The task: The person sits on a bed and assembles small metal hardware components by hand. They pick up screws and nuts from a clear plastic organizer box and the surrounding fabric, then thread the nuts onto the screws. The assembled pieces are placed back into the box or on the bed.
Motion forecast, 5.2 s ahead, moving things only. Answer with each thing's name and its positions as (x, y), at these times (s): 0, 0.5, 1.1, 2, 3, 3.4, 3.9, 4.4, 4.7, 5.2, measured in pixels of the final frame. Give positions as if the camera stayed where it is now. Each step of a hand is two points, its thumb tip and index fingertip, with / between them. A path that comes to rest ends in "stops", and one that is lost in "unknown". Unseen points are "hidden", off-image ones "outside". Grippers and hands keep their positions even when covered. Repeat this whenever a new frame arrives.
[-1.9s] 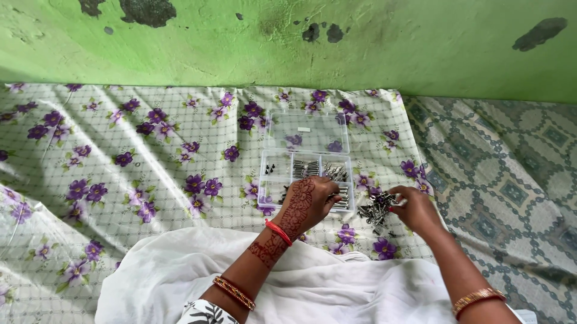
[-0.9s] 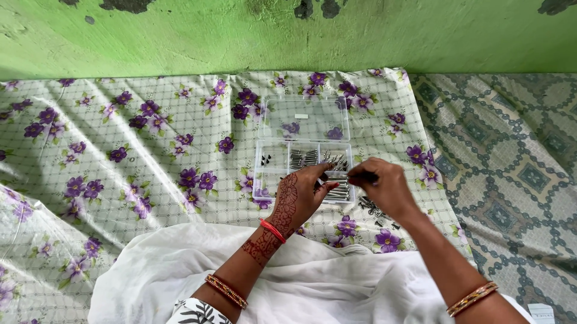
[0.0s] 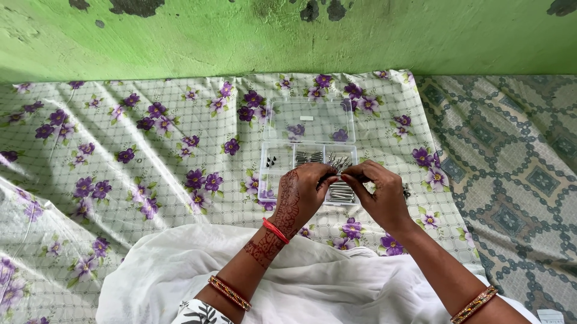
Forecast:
small silver screw: (338, 176) (340, 174) (340, 173) (340, 173) (340, 171) (341, 172) (346, 166) (351, 163) (315, 146) hidden
left hand: (336, 179)/(333, 174) (334, 178)/(335, 168) (333, 177)/(334, 169) (334, 178)/(335, 169) (334, 177)/(334, 168) (337, 178)/(333, 168) (331, 167)/(329, 162) (292, 143)/(291, 136) (284, 139)/(283, 135) (284, 142)/(284, 137)
right hand: (345, 179)/(344, 173) (344, 180)/(344, 172) (346, 178)/(344, 174) (345, 178)/(344, 174) (345, 178)/(343, 171) (346, 177)/(346, 171) (357, 172)/(355, 167) (355, 167)/(356, 164) (323, 148)/(327, 146) (316, 152)/(314, 153)

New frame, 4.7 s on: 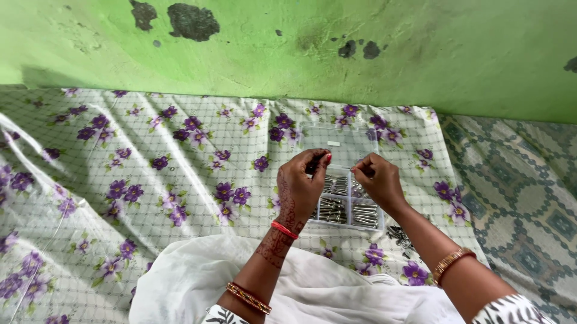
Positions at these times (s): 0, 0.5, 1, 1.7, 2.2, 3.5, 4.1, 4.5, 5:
small silver screw: hidden hidden hidden hidden hidden (418, 221) (420, 207) (372, 201) (367, 199)
left hand: (327, 159)/(326, 155) (326, 161)/(325, 157) (329, 167)/(328, 163) (336, 169)/(335, 166) (352, 184)/(351, 181) (370, 205)/(367, 200) (372, 207)/(369, 201) (368, 206)/(369, 200) (364, 202)/(363, 196)
right hand: (356, 171)/(360, 170) (345, 174)/(342, 175) (357, 174)/(340, 178) (396, 185)/(388, 179) (427, 242)/(431, 212) (423, 226)/(425, 226) (416, 216)/(417, 209) (378, 203)/(376, 196) (375, 206)/(373, 197)

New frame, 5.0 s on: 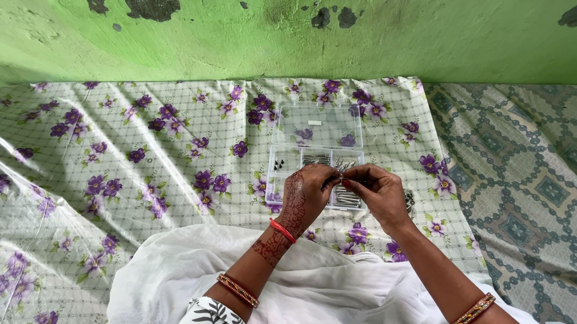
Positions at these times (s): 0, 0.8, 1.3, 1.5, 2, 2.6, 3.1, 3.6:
left hand: (336, 181)/(336, 175) (334, 178)/(338, 171) (336, 178)/(335, 171) (336, 176)/(334, 170) (335, 178)/(333, 172) (346, 185)/(341, 176) (336, 177)/(335, 171) (343, 174)/(340, 163)
right hand: (348, 184)/(347, 176) (350, 177)/(345, 176) (351, 178)/(347, 171) (353, 174)/(347, 172) (349, 181)/(347, 173) (352, 182)/(349, 174) (349, 180)/(347, 172) (349, 181)/(344, 163)

